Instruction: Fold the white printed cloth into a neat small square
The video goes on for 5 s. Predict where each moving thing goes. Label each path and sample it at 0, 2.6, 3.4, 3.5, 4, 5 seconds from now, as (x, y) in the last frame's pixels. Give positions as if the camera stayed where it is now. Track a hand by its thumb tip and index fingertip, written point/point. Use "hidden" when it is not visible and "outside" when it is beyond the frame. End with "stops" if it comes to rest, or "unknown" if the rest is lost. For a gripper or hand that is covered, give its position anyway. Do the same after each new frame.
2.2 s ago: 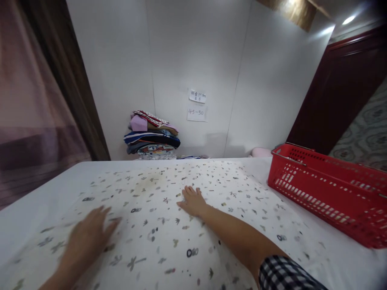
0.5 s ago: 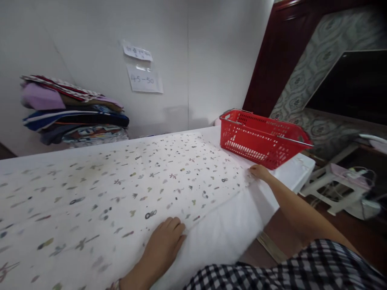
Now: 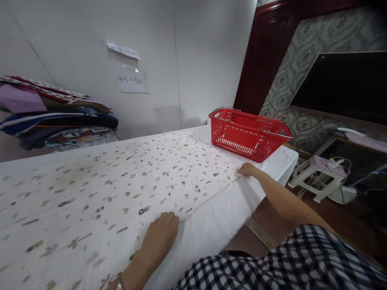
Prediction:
white printed cloth: (94, 187) (155, 179) (146, 177) (146, 177) (145, 177) (144, 186)
right hand: (237, 171)/(240, 173) (177, 198)/(169, 194) (146, 225)/(141, 212) (146, 224)/(141, 212) (146, 224)/(141, 212) (135, 223)/(134, 207)

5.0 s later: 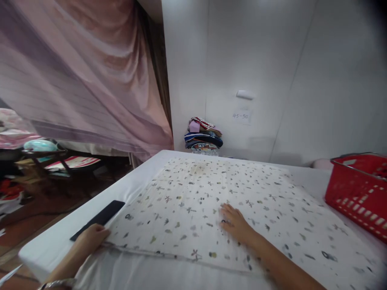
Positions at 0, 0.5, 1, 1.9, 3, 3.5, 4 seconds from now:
white printed cloth: (230, 197) (230, 200) (231, 203) (255, 200) (255, 196) (257, 198) (262, 203)
right hand: (220, 222)/(220, 208) (217, 221)/(218, 206) (223, 204)/(220, 197) (278, 224)/(276, 227) outside outside outside

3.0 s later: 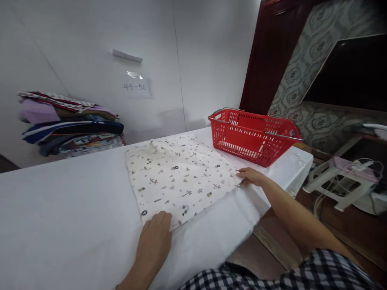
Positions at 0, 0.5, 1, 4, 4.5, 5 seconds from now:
white printed cloth: (178, 171) (180, 172) (180, 174) (106, 171) (131, 197) (134, 197)
left hand: (162, 233)/(170, 224) (157, 238)/(162, 232) (154, 245)/(151, 238) outside outside outside
right hand: (236, 178)/(236, 176) (241, 176)/(242, 176) (241, 178)/(243, 179) (189, 161)/(191, 159) (191, 211)/(197, 214) (194, 225)/(199, 228)

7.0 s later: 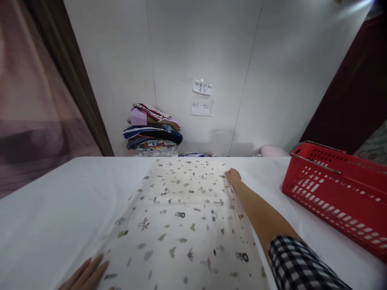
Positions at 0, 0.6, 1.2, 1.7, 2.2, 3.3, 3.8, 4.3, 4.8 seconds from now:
right hand: (227, 173)/(228, 173) (227, 170)/(229, 170) (214, 171)/(218, 167) (215, 192)/(217, 183) (220, 205)/(223, 194) (254, 287)/(246, 254) outside outside/(270, 276) outside

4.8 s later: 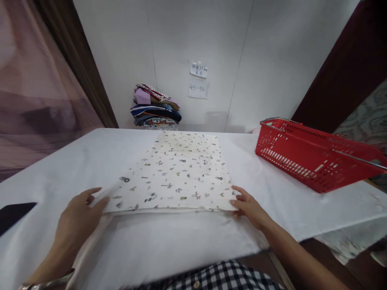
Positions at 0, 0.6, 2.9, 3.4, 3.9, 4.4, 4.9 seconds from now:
white printed cloth: (183, 168) (178, 169) (175, 180) (175, 182) (180, 171) (179, 166) (178, 167)
left hand: (103, 197)/(99, 193) (216, 203)/(221, 196) unknown
right hand: (231, 201)/(231, 187) (223, 192)/(225, 178) (216, 139)/(217, 139) (218, 136)/(218, 135) (223, 150)/(223, 147) (228, 224)/(217, 219) (227, 216)/(220, 220)

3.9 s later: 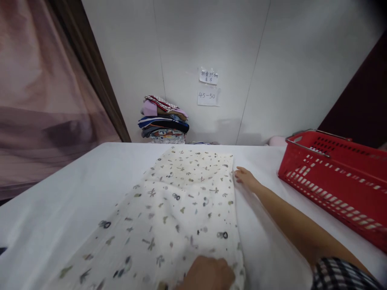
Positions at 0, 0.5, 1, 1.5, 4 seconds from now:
white printed cloth: (181, 197) (174, 217) (172, 225) (173, 249) (166, 226)
left hand: outside (211, 242)/(207, 257) (221, 262)/(222, 265) outside (58, 246)/(73, 234)
right hand: (235, 172)/(236, 168) outside outside outside unknown

